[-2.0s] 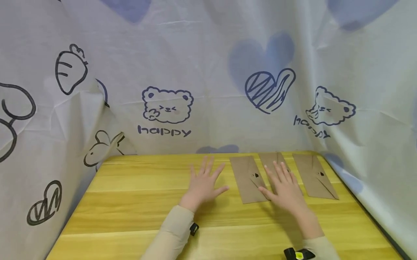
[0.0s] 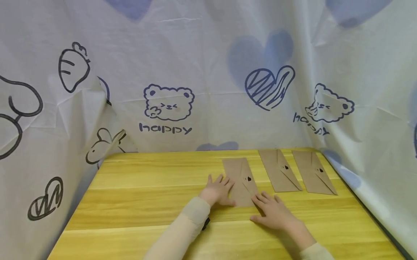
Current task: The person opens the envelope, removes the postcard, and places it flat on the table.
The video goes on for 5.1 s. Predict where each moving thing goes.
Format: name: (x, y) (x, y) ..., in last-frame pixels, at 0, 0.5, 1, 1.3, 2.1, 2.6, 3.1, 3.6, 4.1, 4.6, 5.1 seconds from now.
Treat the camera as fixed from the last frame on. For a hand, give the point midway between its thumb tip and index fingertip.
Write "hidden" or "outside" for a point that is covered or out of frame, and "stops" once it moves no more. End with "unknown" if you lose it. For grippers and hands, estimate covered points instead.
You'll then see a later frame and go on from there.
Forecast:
brown paper envelope: (240, 182) (227, 187) (210, 193) (197, 195) (161, 201) (140, 205) (131, 207) (125, 209) (123, 209) stops
right hand: (247, 202) (235, 209) (219, 216) (206, 220) (170, 228) (150, 233) (140, 236) (129, 232) unknown

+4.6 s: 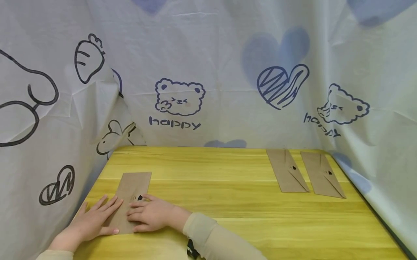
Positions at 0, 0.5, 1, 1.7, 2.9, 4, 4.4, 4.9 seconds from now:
right hand: (133, 220) (139, 217) (153, 212) stops

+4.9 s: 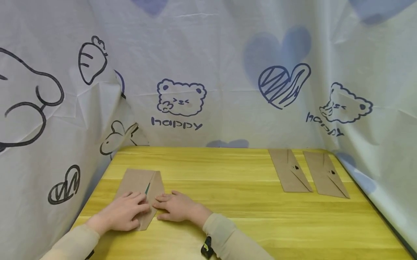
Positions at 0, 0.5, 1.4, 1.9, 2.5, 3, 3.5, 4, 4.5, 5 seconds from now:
teal postcard with white text: (147, 190) (147, 190) (147, 190) (147, 190) (142, 193) (143, 199) stops

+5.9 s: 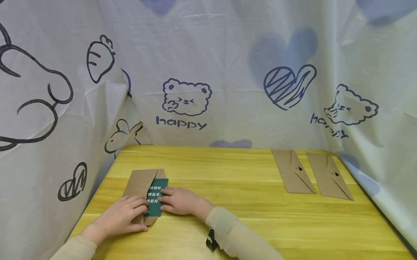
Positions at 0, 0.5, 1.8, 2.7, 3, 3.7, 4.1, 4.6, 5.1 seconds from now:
brown paper envelope: (139, 196) (140, 196) (136, 197) (131, 199) stops
teal postcard with white text: (155, 197) (158, 197) (174, 199) stops
left hand: (151, 216) (151, 216) (144, 216) (142, 214) (141, 214) (140, 203) (149, 190) (185, 174) (234, 173)
right hand: (160, 199) (164, 200) (183, 202) (182, 202) (181, 203) (182, 199) (195, 189) (231, 184) (268, 185)

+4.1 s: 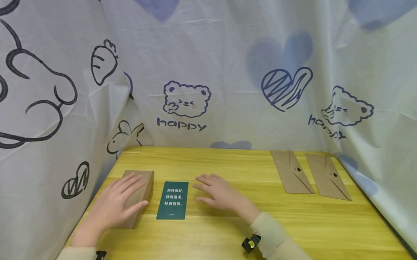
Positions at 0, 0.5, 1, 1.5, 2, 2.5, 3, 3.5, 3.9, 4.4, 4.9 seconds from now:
brown paper envelope: (292, 172) (292, 172) (292, 172) (292, 172) (292, 172) (292, 171) (287, 175) (277, 181) (267, 185) (255, 189) (240, 191)
left hand: (149, 188) (185, 173) (233, 172) (270, 176) (285, 184) (288, 190) (282, 196) (271, 205) (259, 210) (243, 212) (232, 216)
right hand: (195, 188) (230, 183) (267, 184) (294, 185) (300, 186) (298, 189) (293, 194) (281, 197) (271, 198) (259, 203) (246, 207)

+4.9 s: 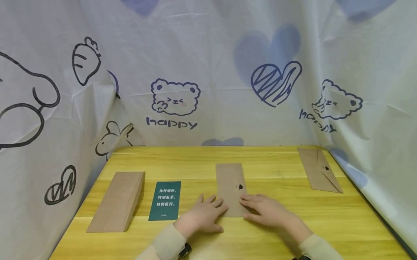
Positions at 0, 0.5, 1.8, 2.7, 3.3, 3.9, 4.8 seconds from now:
brown paper envelope: (232, 189) (217, 193) (202, 194) stops
left hand: (225, 214) (210, 217) (198, 213) (198, 213) unknown
right hand: (239, 204) (225, 208) (206, 206) (206, 204) (209, 201) (224, 202) (224, 200)

